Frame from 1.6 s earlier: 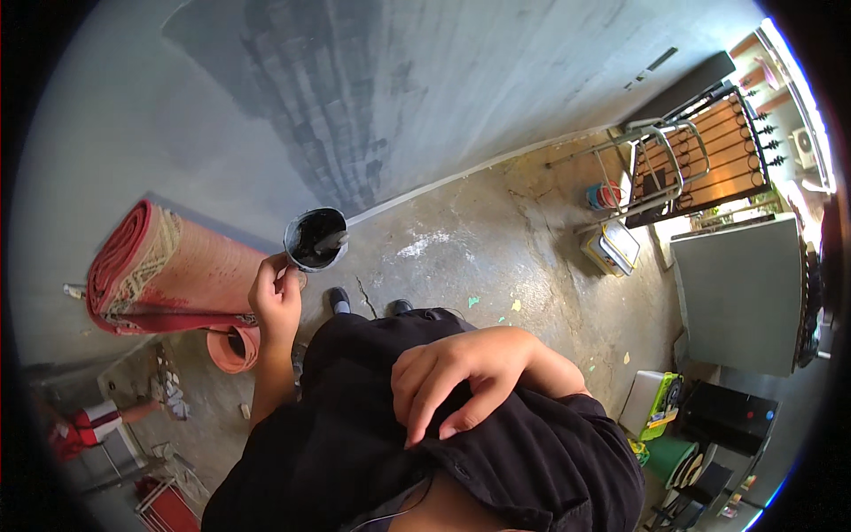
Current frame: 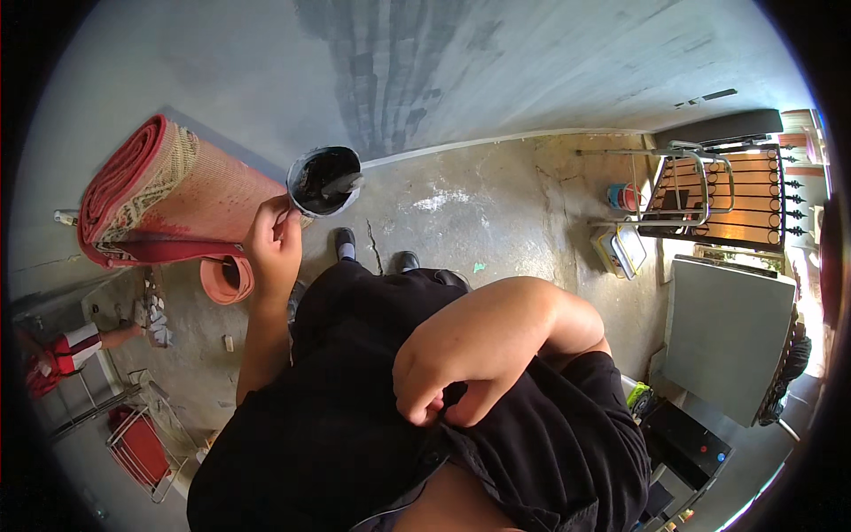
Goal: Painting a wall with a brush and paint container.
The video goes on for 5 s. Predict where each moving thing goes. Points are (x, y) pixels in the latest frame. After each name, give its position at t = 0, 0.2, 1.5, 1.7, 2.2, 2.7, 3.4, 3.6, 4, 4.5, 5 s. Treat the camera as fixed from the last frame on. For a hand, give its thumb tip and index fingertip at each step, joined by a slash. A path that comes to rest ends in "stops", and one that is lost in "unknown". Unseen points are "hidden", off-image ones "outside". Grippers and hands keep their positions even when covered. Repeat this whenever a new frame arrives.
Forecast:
gray paint cup with handle: (323, 182) (321, 182) (252, 187) (223, 175) (208, 168) (231, 124) (234, 197) (236, 217) (230, 209) (236, 193) (251, 252)
gray paintbrush: (336, 186) (334, 187) (269, 183) (243, 171) (223, 160) (247, 110) (242, 169) (242, 187) (235, 178) (244, 163) (254, 222)
left hand: (292, 212)/(291, 199) (290, 214)/(289, 201) (231, 219)/(224, 211) (203, 209)/(196, 205) (196, 203)/(189, 201) (221, 164)/(214, 161) (250, 251)/(232, 247) (257, 267)/(241, 264) (251, 258)/(234, 255) (251, 241)/(235, 240) (278, 296)/(263, 297)
right hand: (457, 426)/(444, 416) (457, 425)/(441, 419) (453, 269)/(460, 265) (409, 229)/(418, 217) (320, 208)/(305, 202) (342, 139)/(320, 132) (492, 96)/(463, 129) (467, 86)/(432, 114) (399, 25)/(384, 36) outside (505, 23)/(475, 54)

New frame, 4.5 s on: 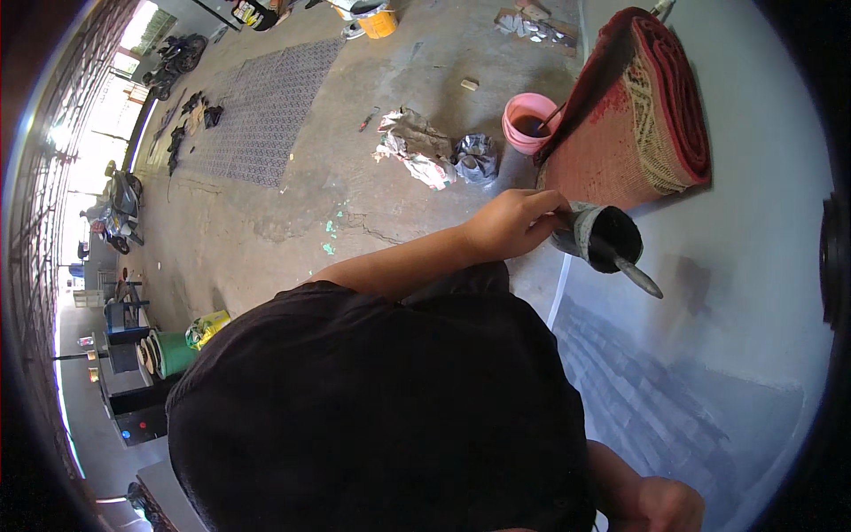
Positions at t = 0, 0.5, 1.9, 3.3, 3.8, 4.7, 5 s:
gray paint cup with handle: (602, 238) (547, 223) hidden (530, 229) (583, 259) (601, 257) (598, 224)
gray paintbrush: (621, 262) (569, 244) hidden (554, 250) (598, 286) (614, 284) (612, 251)
left hand: (555, 225)/(565, 212) (496, 224)/(503, 209) unknown
right hand: outside outside (465, 509)/(459, 488) (474, 516)/(458, 492) (487, 522)/(483, 494) (584, 434)/(596, 423) (584, 387)/(595, 373)

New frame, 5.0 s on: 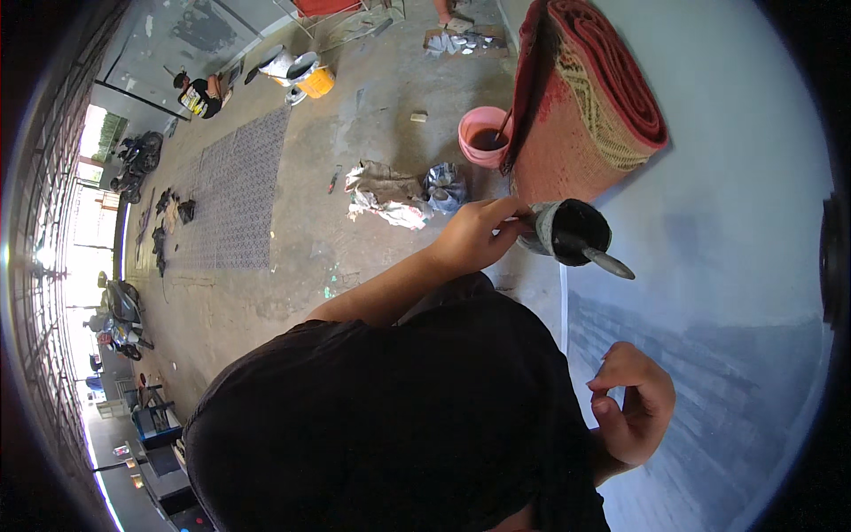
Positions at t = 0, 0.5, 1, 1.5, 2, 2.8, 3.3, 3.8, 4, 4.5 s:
gray paint cup with handle: (569, 231) (555, 190) (568, 210) (605, 271) (639, 344) (608, 327) (557, 302) (504, 358) (492, 385) (465, 438)
gray paintbrush: (590, 253) (574, 212) (586, 238) (609, 293) (634, 363) (602, 349) (548, 315) (476, 393) (463, 424) (432, 482)
left hand: (519, 227)/(527, 212) (505, 181)/(516, 167) (521, 195)/(534, 181) (567, 248)/(576, 236) (610, 315)/(621, 307) (582, 289)/(593, 283) (543, 258)/(552, 260) (503, 310)/(514, 318) (489, 346)/(500, 353) (455, 414)/(472, 432)
right hand: (590, 399)/(595, 386) (543, 342)/(554, 323) (523, 355)/(538, 344) (549, 410)/(563, 404) (567, 466)/(579, 462) (567, 438)/(572, 439) (471, 378)/(483, 382) (452, 400)/(473, 408) (442, 428)/(457, 437) (409, 474)/(424, 487)

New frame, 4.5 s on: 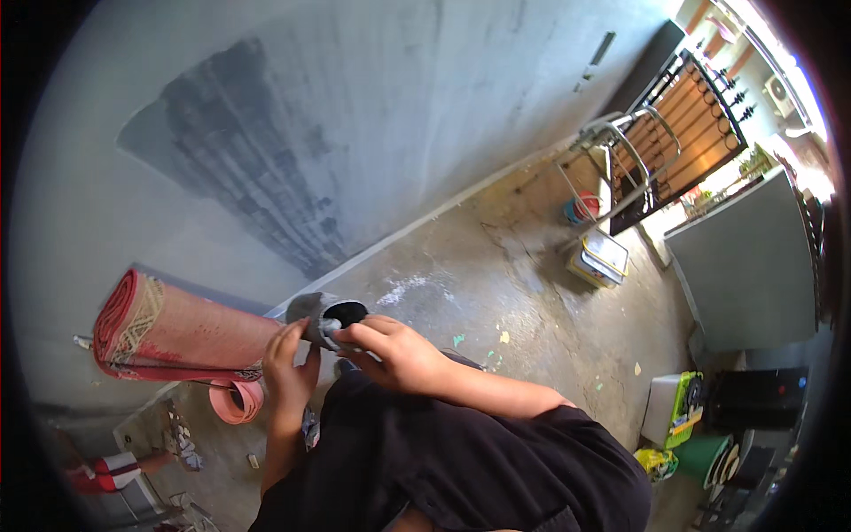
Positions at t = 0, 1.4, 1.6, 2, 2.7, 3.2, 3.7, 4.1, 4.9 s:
gray paint cup with handle: (326, 321) (245, 291) (236, 287) (283, 307) (267, 303) (276, 312) (291, 314) (256, 297) (195, 267)
gray paintbrush: (332, 329) (431, 231) (474, 235) (498, 239) (403, 348) (318, 339) (331, 320) (290, 288) (231, 239)
left hand: (309, 343)/(305, 321) (196, 302)/(205, 271) (197, 293)/(204, 270) (239, 310)/(252, 285) (223, 297)/(242, 276) (237, 310)/(262, 294) (249, 314)/(267, 295) (226, 307)/(233, 288) (183, 285)/(179, 274)
right hand: (353, 353)/(344, 332) (513, 250)/(499, 256) (494, 242)/(487, 247) (517, 242)/(508, 249) (434, 378)/(440, 348) (344, 359)/(344, 336) (344, 336)/(349, 319) (328, 278)/(330, 274) (269, 268)/(260, 293)

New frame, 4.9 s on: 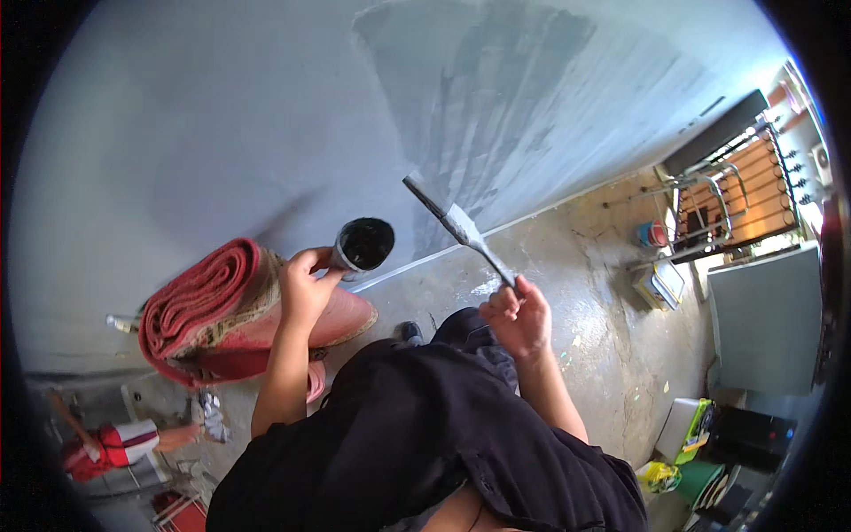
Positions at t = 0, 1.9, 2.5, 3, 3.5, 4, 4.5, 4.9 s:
gray paint cup with handle: (363, 246) (321, 281) (314, 290) (315, 294) (319, 295) (319, 293) (301, 302) (302, 298)
gray paintbrush: (463, 229) (484, 162) (500, 141) (476, 165) (470, 141) (503, 103) (483, 166) (458, 160)
left hand: (338, 268)/(333, 252) (305, 305)/(294, 294) (298, 312)/(289, 302) (299, 318)/(288, 308) (300, 317)/(290, 306) (294, 318)/(287, 305) (278, 332)/(268, 320) (281, 325)/(271, 314)
right hand: (522, 277)/(519, 306) (494, 211)/(485, 224) (502, 191)/(492, 207) (487, 205)/(485, 224) (476, 183)/(473, 200) (507, 154)/(497, 175) (488, 216)/(482, 229) (463, 199)/(466, 213)

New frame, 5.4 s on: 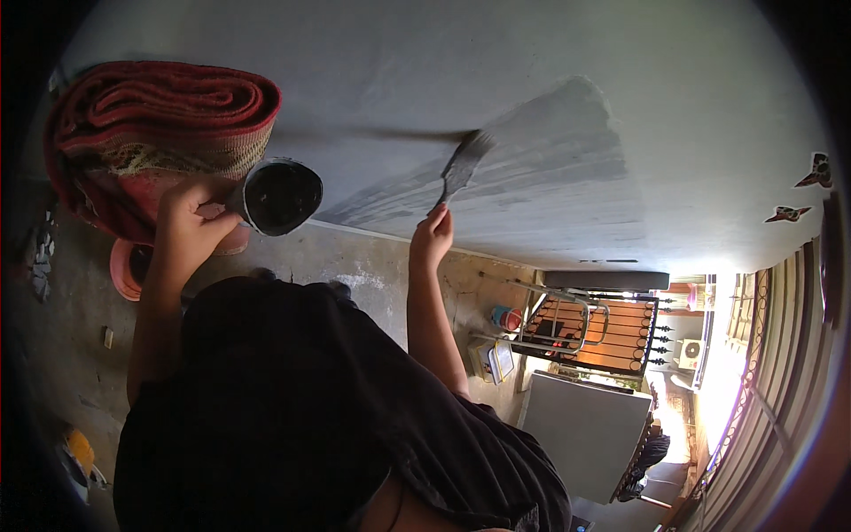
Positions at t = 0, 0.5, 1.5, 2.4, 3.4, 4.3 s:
gray paint cup with handle: (281, 196) (259, 206) (262, 216) (261, 218) (244, 211) (260, 204)
gray paintbrush: (459, 172) (474, 202) (420, 191) (453, 179) (451, 198) (424, 188)
left hand: (231, 210)/(232, 190) (214, 222)/(214, 198) (218, 231)/(211, 217) (216, 232)/(216, 212) (206, 226)/(203, 201) (228, 215)/(228, 185)
right hand: (442, 205)/(428, 217) (441, 238)/(451, 234) (400, 233)/(418, 217) (419, 224)/(440, 209) (420, 241)/(440, 227) (398, 232)/(417, 215)

